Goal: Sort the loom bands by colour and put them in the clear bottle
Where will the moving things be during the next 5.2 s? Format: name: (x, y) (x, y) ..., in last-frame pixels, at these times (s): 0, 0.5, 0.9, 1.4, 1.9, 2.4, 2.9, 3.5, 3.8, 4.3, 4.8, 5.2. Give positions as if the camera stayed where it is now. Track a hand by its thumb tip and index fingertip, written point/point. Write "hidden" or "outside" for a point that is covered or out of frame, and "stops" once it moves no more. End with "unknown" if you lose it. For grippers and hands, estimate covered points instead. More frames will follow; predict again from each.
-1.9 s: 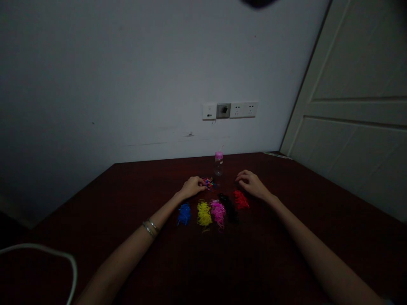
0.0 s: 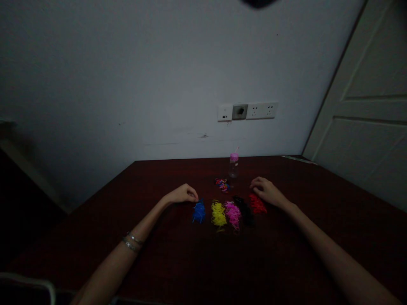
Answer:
blue loom band: hidden hidden hidden (229, 186) (235, 183) (224, 180) (222, 186) (200, 200) hidden hidden hidden hidden
blue loom band: hidden hidden hidden hidden hidden hidden hidden hidden hidden (228, 186) (229, 181) (219, 184)
left hand: (197, 202)/(197, 202) (195, 199)/(197, 197) (195, 195)/(195, 193) (195, 195)/(195, 194) (194, 189)/(196, 189) (220, 181)/(221, 179) (220, 190)/(222, 190) (199, 199)/(200, 199) (199, 194)/(201, 194) (202, 187)/(201, 187) (206, 183)/(206, 183) (216, 186)/(219, 184)
right hand: (255, 188)/(251, 190) (250, 189)/(245, 189) (236, 190)/(234, 192) (232, 188)/(232, 190) (237, 182)/(236, 183) (228, 186)/(227, 187) (227, 189)/(225, 190) (235, 183)/(232, 183) (237, 186)/(233, 185) (230, 186)/(229, 186) (231, 181)/(230, 182) (222, 186)/(220, 187)

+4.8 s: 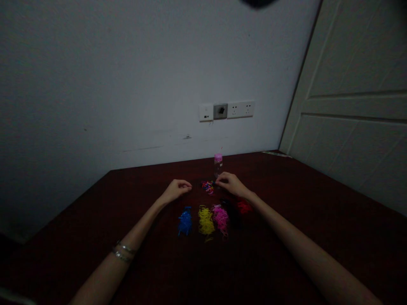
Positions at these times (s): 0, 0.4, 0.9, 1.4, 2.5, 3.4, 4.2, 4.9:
blue loom band: (215, 183) (204, 189) (202, 194) (186, 207) hidden hidden hidden hidden
black loom band: hidden hidden hidden hidden hidden (202, 185) (207, 176) (215, 183)
left hand: (192, 189)/(191, 188) (202, 191)/(204, 189) (200, 195)/(201, 196) (184, 207)/(184, 208) (201, 188)/(199, 186) (200, 187)/(201, 186) (205, 176)/(206, 177) (212, 183)/(213, 183)
right hand: (217, 183)/(216, 184) (208, 190)/(206, 191) (208, 191)/(205, 190) (224, 178)/(223, 179) (237, 176)/(234, 178) (237, 177)/(235, 178) (226, 179)/(222, 177) (220, 185)/(219, 185)

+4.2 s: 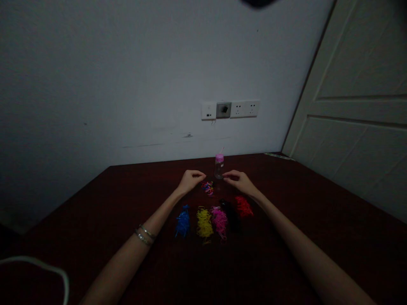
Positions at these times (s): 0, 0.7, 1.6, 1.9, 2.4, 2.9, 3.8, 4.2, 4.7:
black loom band: (207, 176) (215, 183) (223, 190) hidden hidden hidden hidden hidden hidden
red loom band: hidden hidden hidden (210, 195) (217, 189) (236, 188) hidden hidden hidden
left hand: (205, 176)/(206, 177) (212, 183)/(213, 184) (209, 197)/(209, 197) (208, 196)/(210, 196) (214, 190)/(215, 190) (204, 184)/(204, 185) (200, 187)/(201, 186) stops
right hand: (226, 180)/(223, 177) (220, 186)/(219, 186) (227, 192)/(224, 191) (225, 190)/(222, 190) (221, 190)/(220, 192) (240, 188)/(239, 190) (242, 184)/(239, 185) stops

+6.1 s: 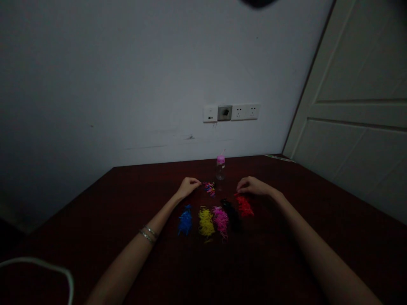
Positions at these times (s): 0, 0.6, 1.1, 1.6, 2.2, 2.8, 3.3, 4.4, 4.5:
pink loom band: hidden hidden (212, 194) (213, 194) (213, 190) (216, 204) hidden hidden hidden
left hand: (200, 184)/(201, 185) (198, 185)/(200, 186) (198, 186)/(200, 187) (199, 187)/(200, 188) (199, 187)/(201, 188) (199, 187)/(201, 188) (204, 189)/(204, 190) (209, 186)/(211, 188) (211, 187)/(213, 188)
right hand: (239, 192)/(238, 193) (226, 189)/(224, 190) (215, 194)/(213, 192) (215, 195)/(214, 194) (215, 189)/(215, 190) (218, 206)/(218, 206) (228, 184)/(227, 185) (222, 185)/(220, 184) (220, 187)/(217, 185)

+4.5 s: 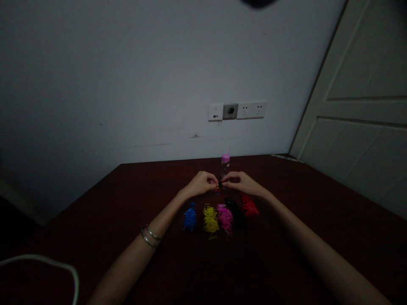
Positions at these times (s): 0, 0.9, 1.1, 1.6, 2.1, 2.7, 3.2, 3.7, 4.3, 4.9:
black loom band: (220, 183) (228, 195) hidden hidden hidden hidden hidden hidden hidden hidden
pink loom band: hidden hidden hidden hidden hidden (212, 189) (211, 184) (217, 182) (219, 201) hidden
left hand: (215, 185)/(218, 186) (206, 183)/(206, 183) (205, 183)/(206, 183) (208, 188)/(208, 189) (211, 190)/(211, 190) (210, 190)/(211, 190) (208, 184)/(209, 185) (214, 183)/(215, 184) (205, 181)/(205, 182) (202, 184)/(203, 184)
right hand: (224, 185)/(222, 184) (230, 193)/(230, 196) (231, 194)/(230, 196) (231, 184)/(228, 185) (230, 187)/(228, 188) (231, 187)/(228, 188) (230, 186)/(227, 187) (223, 185)/(221, 181) (224, 199)/(222, 199) (224, 204)/(221, 203)

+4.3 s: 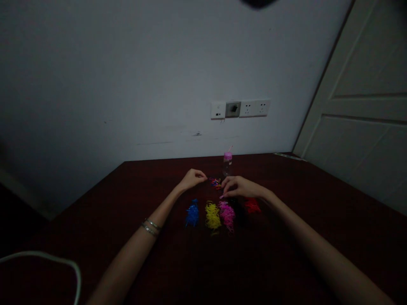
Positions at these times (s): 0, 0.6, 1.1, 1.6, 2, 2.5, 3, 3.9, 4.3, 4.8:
blue loom band: hidden hidden hidden hidden (218, 191) (200, 190) (194, 201) hidden hidden hidden
pink loom band: hidden hidden hidden hidden hidden hidden hidden (220, 191) (221, 191) (226, 181)
left hand: (207, 179)/(207, 180) (204, 181)/(205, 182) (215, 190)/(217, 191) (217, 191)/(218, 192) (216, 191)/(217, 193) (196, 190)/(199, 192) (190, 203)/(192, 203) (187, 192)/(188, 193) stops
right hand: (226, 196)/(224, 197) (227, 202)/(223, 200) (235, 181)/(234, 181) (236, 181)/(234, 181) (236, 181)/(233, 182) (234, 183)/(232, 184) (231, 186)/(229, 187) (221, 192)/(222, 191) (222, 191)/(224, 192) (227, 183)/(227, 184)

